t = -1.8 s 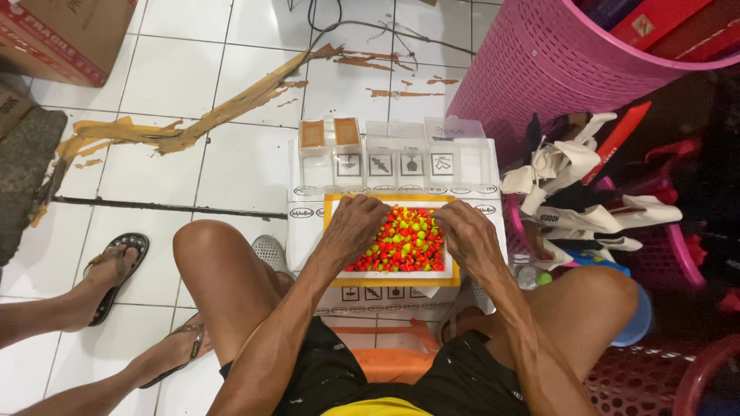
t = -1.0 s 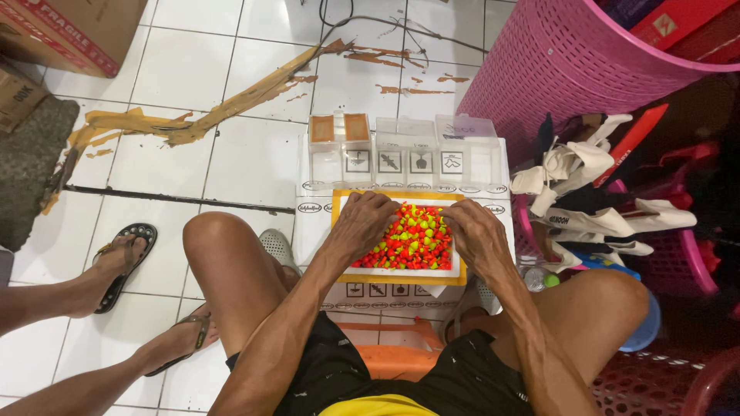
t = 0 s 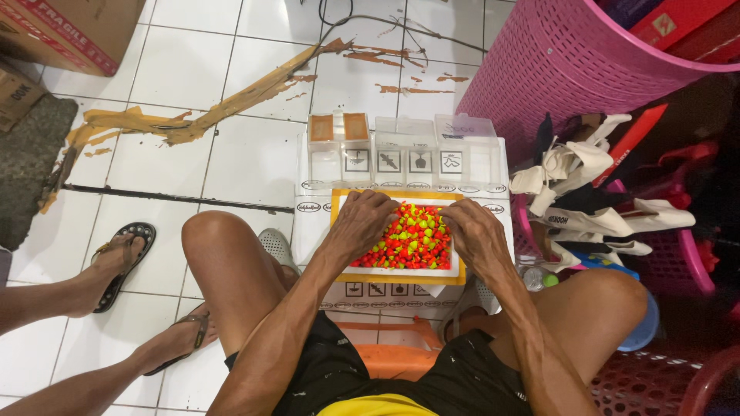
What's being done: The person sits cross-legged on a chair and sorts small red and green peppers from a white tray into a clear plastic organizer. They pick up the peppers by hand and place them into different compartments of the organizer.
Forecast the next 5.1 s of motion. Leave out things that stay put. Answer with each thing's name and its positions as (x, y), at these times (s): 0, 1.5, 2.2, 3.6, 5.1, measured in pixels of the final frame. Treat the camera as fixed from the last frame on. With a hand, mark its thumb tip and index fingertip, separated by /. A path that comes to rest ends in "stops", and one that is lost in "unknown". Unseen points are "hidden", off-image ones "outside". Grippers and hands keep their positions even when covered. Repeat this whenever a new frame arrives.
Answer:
left hand: (398, 216)/(399, 210) (397, 216)/(400, 210) (357, 186)/(346, 174) (405, 242)/(415, 243) (395, 332)/(391, 324)
right hand: (443, 218)/(437, 216) (445, 219)/(437, 216) (448, 218)/(442, 217) (493, 217)/(489, 216) (473, 229)/(469, 226)

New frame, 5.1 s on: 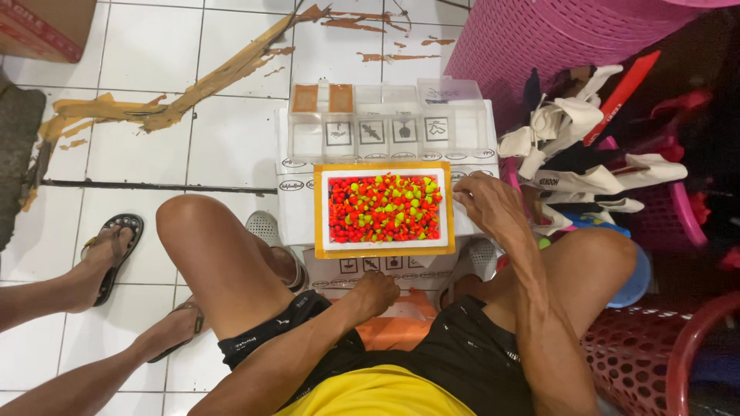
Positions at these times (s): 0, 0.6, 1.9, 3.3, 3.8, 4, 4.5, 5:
left hand: (390, 304)/(385, 297) (393, 304)/(389, 297) (410, 295)/(407, 290) (418, 200)/(417, 204) (415, 202)/(421, 206) (414, 195)/(427, 204) (422, 202)/(438, 203) (414, 194)/(431, 185)
right hand: (459, 195)/(456, 193) (457, 195)/(454, 193) (437, 190)/(431, 186) (415, 199)/(408, 186) (413, 200)/(403, 189) (420, 201)/(413, 181) (426, 194)/(421, 178) (435, 177)/(427, 173)

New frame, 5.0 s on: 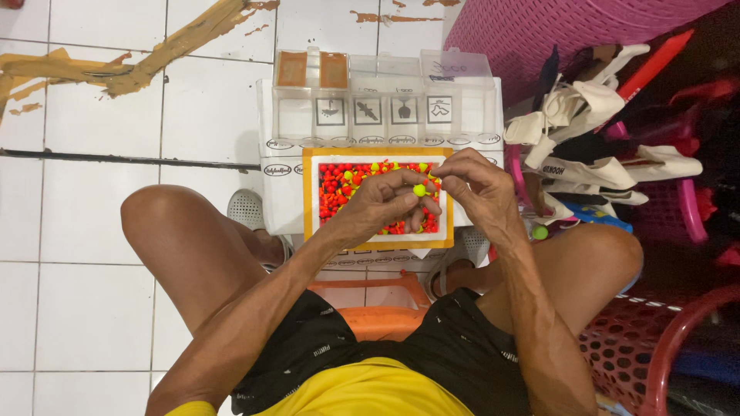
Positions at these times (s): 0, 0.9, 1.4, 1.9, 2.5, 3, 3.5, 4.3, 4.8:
small yellow-green pepper: (420, 190) (378, 146) (365, 140) (364, 135) (365, 127) (360, 128) (395, 161) (401, 166) (367, 122)
small red pepper: hidden hidden hidden hidden hidden hidden (445, 172) (447, 170) (456, 162)
left hand: (418, 196)/(436, 185) (369, 139)/(383, 159) (376, 143)/(366, 140) (376, 136)/(372, 133) (364, 122)/(372, 135) (366, 126)/(365, 126) (390, 156)/(412, 153) (405, 172)/(409, 164) (374, 128)/(366, 126)
right hand: (442, 177)/(434, 172) (447, 167)/(441, 162) (440, 185)/(433, 180) (424, 193)/(413, 188) (383, 226)/(384, 222) (400, 209)/(386, 205) (450, 172)/(439, 162) (455, 172)/(437, 161) (455, 164)/(451, 157)

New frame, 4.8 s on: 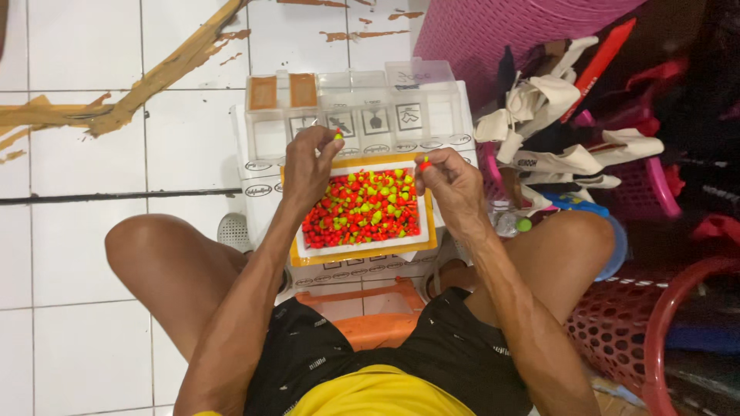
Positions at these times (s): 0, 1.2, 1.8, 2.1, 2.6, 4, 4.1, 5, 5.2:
small yellow-green pepper: (338, 136) hidden (352, 148) stops
small red pepper: (424, 165) (423, 171) (431, 169) (417, 159) (398, 141) (369, 144) stops
left hand: (345, 141)/(338, 140) (343, 158)/(356, 155) (334, 150)/(345, 146) (333, 151)/(345, 147) (323, 145)/(335, 139) (341, 172)/(345, 170) (340, 172)/(347, 170) (347, 176)/(358, 174) (349, 179)/(361, 176)
right hand: (422, 167)/(419, 161) (427, 157)/(408, 186) (437, 157)/(416, 180) (408, 167)/(410, 156) (392, 148)/(391, 137) (393, 185)/(385, 179) (397, 185)/(386, 180) (397, 196)/(387, 177) (401, 193)/(390, 180)

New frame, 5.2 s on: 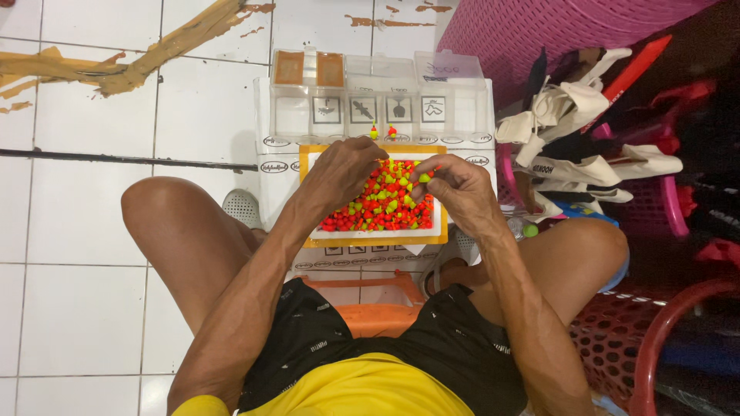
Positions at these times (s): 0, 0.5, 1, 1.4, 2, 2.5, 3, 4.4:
small yellow-green pepper: (424, 177) (422, 187) (405, 177) (401, 173) (396, 168) (349, 109) (360, 125) hidden
left hand: (372, 164)/(384, 162) (374, 164)/(385, 161) (397, 175)/(412, 172) (409, 189)/(415, 192) (391, 157)/(410, 165) (351, 114)/(350, 112) (371, 132)/(358, 125) (371, 146)/(389, 143)
right hand: (426, 182)/(415, 168) (424, 193)/(418, 177) (418, 189)/(416, 172) (406, 193)/(401, 180) (462, 153)/(450, 136) (468, 146)/(462, 132) (471, 146)/(463, 134) (406, 184)/(404, 175)

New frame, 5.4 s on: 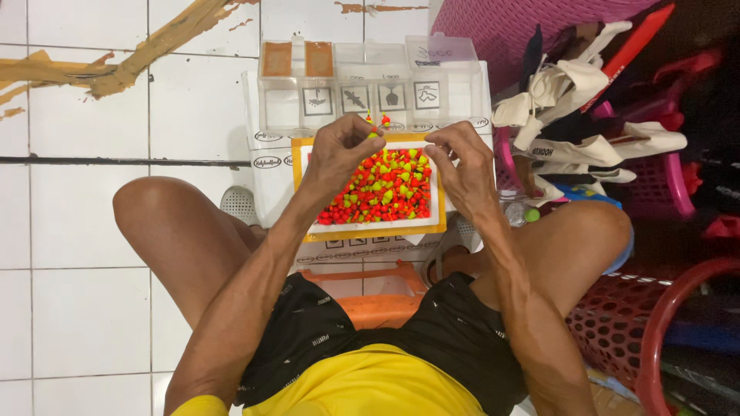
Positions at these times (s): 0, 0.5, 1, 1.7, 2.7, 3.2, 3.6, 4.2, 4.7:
small yellow-green pepper: (373, 136) (378, 132) (387, 140) (371, 134) (354, 111) (371, 121) (357, 112) (353, 109) (349, 106)
small yellow-green pepper: hidden hidden hidden hidden (436, 149) (436, 150) (435, 149) (439, 153) (415, 161)
left hand: (389, 141)/(383, 134) (381, 130)/(388, 135) (385, 136)/(391, 148) (379, 136)/(374, 134) (358, 113)/(356, 109) (374, 128)/(375, 126) (361, 116)/(362, 109) (356, 120)/(354, 101) (406, 164)/(418, 163)
right hand: (426, 146)/(427, 138) (407, 181)/(403, 173) (403, 173)/(404, 173) (405, 177)/(400, 173) (445, 153)/(436, 136) (428, 158)/(428, 139) (429, 151)/(428, 147) (425, 152)/(425, 157) (408, 161)/(407, 152)

